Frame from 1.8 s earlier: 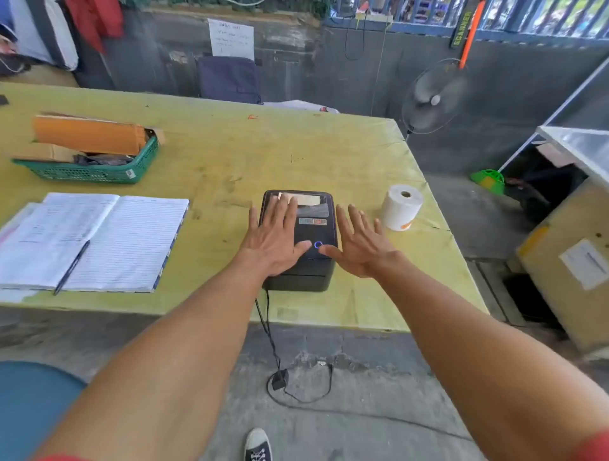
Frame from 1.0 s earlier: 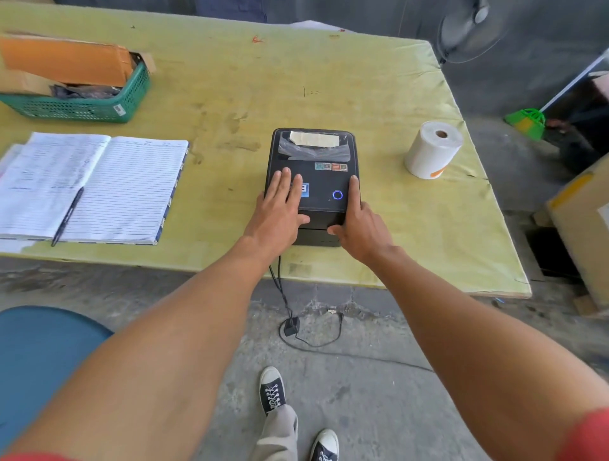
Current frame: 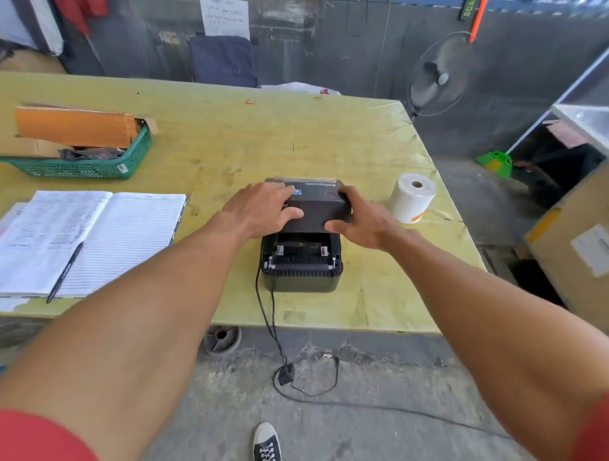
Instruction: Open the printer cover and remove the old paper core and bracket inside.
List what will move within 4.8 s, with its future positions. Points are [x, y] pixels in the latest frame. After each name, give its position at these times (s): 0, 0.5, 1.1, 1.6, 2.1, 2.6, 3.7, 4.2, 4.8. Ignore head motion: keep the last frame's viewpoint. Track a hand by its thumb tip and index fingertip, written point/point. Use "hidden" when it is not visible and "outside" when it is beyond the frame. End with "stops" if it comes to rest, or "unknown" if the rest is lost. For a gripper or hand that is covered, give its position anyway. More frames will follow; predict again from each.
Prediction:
black printer cover: [306, 195] [303, 148] stops
brown cardboard core: hidden [303, 216] [303, 216] [303, 216] [304, 217] [306, 214] [393, 244] [391, 263] [397, 253]
black plastic spindle: hidden hidden hidden hidden hidden hidden [422, 247] [420, 263] [427, 252]
flat black end plate: hidden hidden hidden hidden [324, 208] [325, 202] [446, 260] [442, 279] [452, 278]
flat black end plate: hidden hidden hidden hidden [278, 208] [282, 201] [368, 237] [369, 262] [375, 252]
left hand: [299, 209]/[287, 193] [289, 139]/[273, 121] [275, 122]/[275, 112] [267, 149]/[264, 110] [281, 222]/[281, 201] [286, 212]/[279, 207] [390, 235]/[382, 238] [389, 257]/[377, 261] [395, 247]/[382, 249]
right hand: [327, 224]/[342, 192] [330, 132]/[340, 134] [322, 122]/[334, 126] [332, 148]/[340, 124] [324, 223]/[323, 204] [326, 214]/[327, 209] [430, 253]/[438, 264] [424, 280]/[442, 272] [433, 257]/[441, 266]

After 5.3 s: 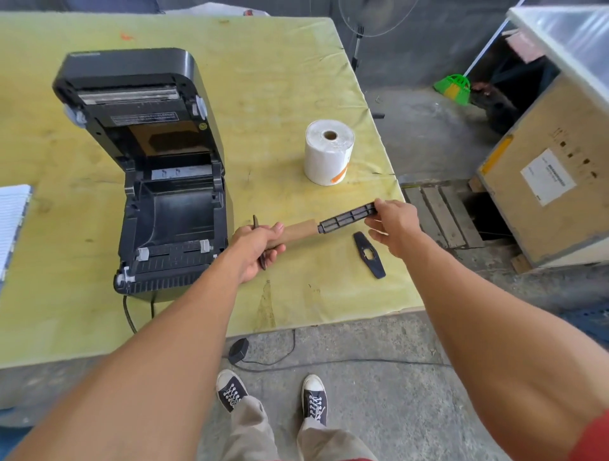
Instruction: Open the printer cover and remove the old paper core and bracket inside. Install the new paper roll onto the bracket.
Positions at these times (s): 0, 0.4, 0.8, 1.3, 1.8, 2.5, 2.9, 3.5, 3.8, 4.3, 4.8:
brown cardboard core: [293, 233] [291, 227] [292, 215] [327, 200] [307, 250] stops
black plastic spindle: [347, 219] [337, 265] stops
flat black end plate: [259, 242] [257, 236] [260, 228] [277, 228] [275, 253] stops
white paper roll: [328, 152] [328, 152] [328, 152] [328, 152] [328, 152] [328, 152] [328, 152] [329, 151] [332, 157] [326, 150] [313, 175]
orange tape strip: [339, 175] [339, 175] [339, 175] [339, 175] [339, 175] [339, 175] [339, 175] [339, 175] [339, 176] [340, 168] [329, 164]
left hand: [285, 227]/[278, 231] [280, 220]/[275, 225] [280, 210]/[279, 216] [281, 214]/[292, 221] [275, 246]/[269, 248] [261, 249]/[263, 249] [251, 202]/[259, 197] [319, 159]/[318, 136] [346, 158]/[332, 130] [343, 141]/[318, 145] [307, 141]/[302, 164]
right hand: [376, 203]/[368, 207] [332, 228]/[330, 231] [324, 215]/[326, 214] [335, 181]/[334, 187] [294, 233]/[314, 233] [297, 235]/[315, 232] [322, 210]/[340, 217] [350, 180]/[360, 181] [362, 173]/[364, 175] [349, 153]/[351, 153] [334, 145]/[326, 149]

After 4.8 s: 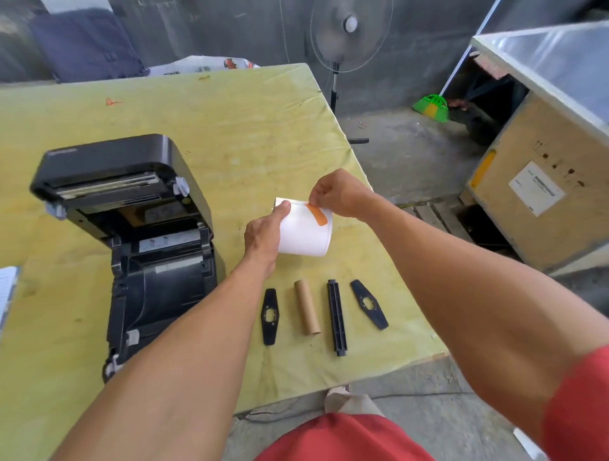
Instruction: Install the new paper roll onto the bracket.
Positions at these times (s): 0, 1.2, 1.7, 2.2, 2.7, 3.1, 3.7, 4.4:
white paper roll: [303, 228] [286, 229] [283, 218] [281, 209] [283, 209] [267, 213] [278, 237] [283, 236]
orange tape strip: [318, 215] [330, 225] [332, 228] [333, 233] [334, 232] hidden hidden [333, 237]
left hand: [292, 203]/[290, 223] [267, 210]/[266, 225] [267, 199]/[266, 210] [267, 191]/[265, 199] [266, 189]/[266, 198] [244, 190]/[245, 205] [246, 227]/[251, 234] [257, 218]/[264, 229]
right hand: [320, 199]/[312, 205] [337, 216]/[331, 221] [333, 224]/[329, 217] [337, 224]/[325, 221] [328, 223]/[336, 203] [274, 224]/[284, 220] [282, 232]/[293, 243] [335, 262]/[340, 264]

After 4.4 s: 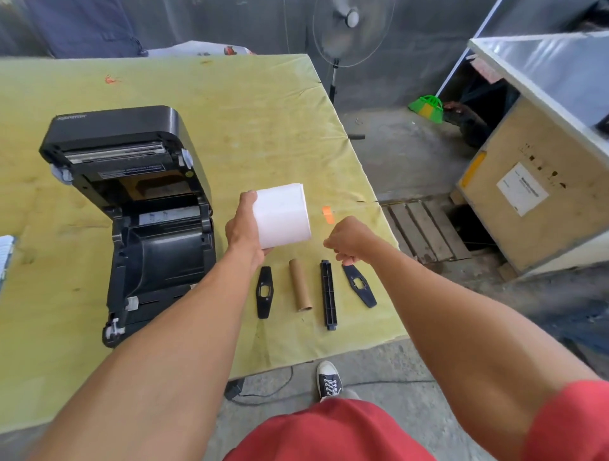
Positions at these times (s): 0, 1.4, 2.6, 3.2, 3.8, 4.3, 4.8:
black plastic spindle: [328, 295] [320, 189] [322, 185] [315, 194] [303, 193] [315, 200] [316, 199]
flat black end plate: [360, 284] [360, 284] [360, 284] [360, 284] [360, 284] [360, 284] [344, 242]
white paper roll: [281, 216] [257, 207] [284, 200] [287, 202] [276, 201] [286, 208] [288, 206]
left hand: [257, 195]/[263, 207] [231, 186]/[240, 200] [261, 183]/[271, 195] [266, 182]/[273, 195] [249, 181]/[261, 193] [261, 187]/[271, 200] [263, 185]/[272, 198]
right hand: [329, 243]/[334, 245] [349, 172]/[347, 179] [339, 170]/[338, 173] [313, 195]/[315, 194] [302, 180]/[305, 192] [346, 289]/[359, 270] [341, 240]/[345, 237]

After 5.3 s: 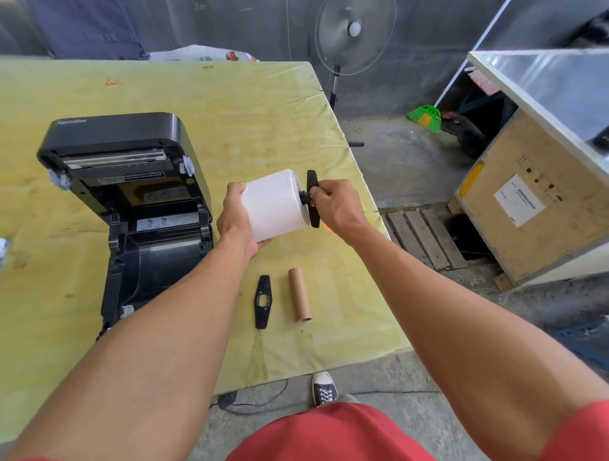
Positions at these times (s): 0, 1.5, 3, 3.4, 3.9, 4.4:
black plastic spindle: [304, 198] [265, 209] hidden hidden hidden hidden
flat black end plate: [313, 199] [338, 190] [338, 184] [340, 186] [292, 196] hidden
flat black end plate: [263, 301] [263, 301] [262, 205] [260, 208] [215, 226] hidden
white paper roll: [274, 205] [302, 211] [302, 206] [302, 209] [259, 220] [178, 245]
left hand: [250, 184]/[259, 197] [249, 191]/[263, 208] [265, 191]/[271, 208] [255, 200]/[257, 226] [217, 222]/[217, 213] [153, 235]/[159, 245]
right hand: [319, 192]/[317, 208] [310, 188]/[315, 205] [310, 183]/[317, 200] [309, 184]/[317, 200] [259, 195]/[267, 204] [179, 217]/[208, 226]

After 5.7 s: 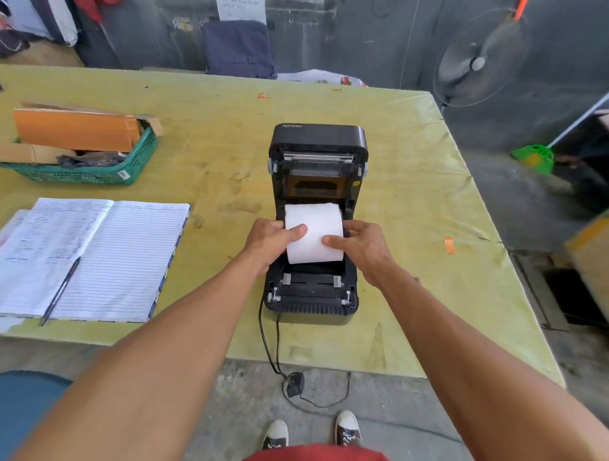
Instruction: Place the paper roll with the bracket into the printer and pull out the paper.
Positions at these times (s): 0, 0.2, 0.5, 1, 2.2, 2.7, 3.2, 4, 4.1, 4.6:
left hand: [307, 228]/[298, 237] [307, 235]/[301, 236] [304, 237]/[298, 235] [309, 234]/[301, 229] [306, 240]/[293, 213] [308, 251]/[299, 215] [295, 261]/[298, 235] [288, 267]/[289, 275] [291, 267]/[288, 275] [285, 279]/[294, 281]
right hand: [322, 239]/[338, 228] [322, 247]/[331, 235] [320, 242]/[334, 230] [326, 243]/[335, 231] [323, 246]/[349, 218] [322, 249]/[328, 217] [326, 251]/[327, 246] [342, 283]/[334, 286] [340, 282]/[334, 286] [332, 288]/[334, 292]

